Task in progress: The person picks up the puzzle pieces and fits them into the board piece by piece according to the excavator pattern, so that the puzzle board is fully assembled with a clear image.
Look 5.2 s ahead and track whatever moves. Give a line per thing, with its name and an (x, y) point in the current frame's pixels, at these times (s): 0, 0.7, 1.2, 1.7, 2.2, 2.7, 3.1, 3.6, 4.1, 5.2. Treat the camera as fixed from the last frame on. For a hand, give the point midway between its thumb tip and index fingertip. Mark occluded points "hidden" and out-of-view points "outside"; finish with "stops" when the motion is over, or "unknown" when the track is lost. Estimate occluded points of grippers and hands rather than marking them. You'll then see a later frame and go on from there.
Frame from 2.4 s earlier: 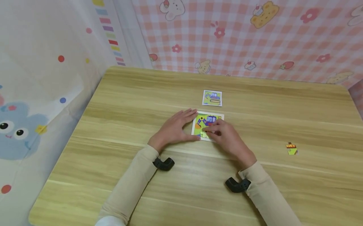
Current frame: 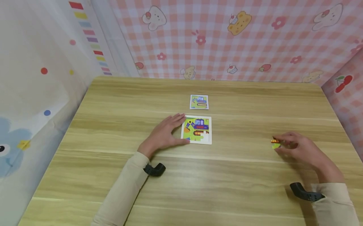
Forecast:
green corner puzzle piece with orange track: (276, 143) (277, 144) (254, 120) (203, 135) stops
right hand: (269, 142) (273, 142) (249, 118) (203, 131) (203, 132) (202, 133) (202, 133) (202, 135) (203, 134) (203, 132)

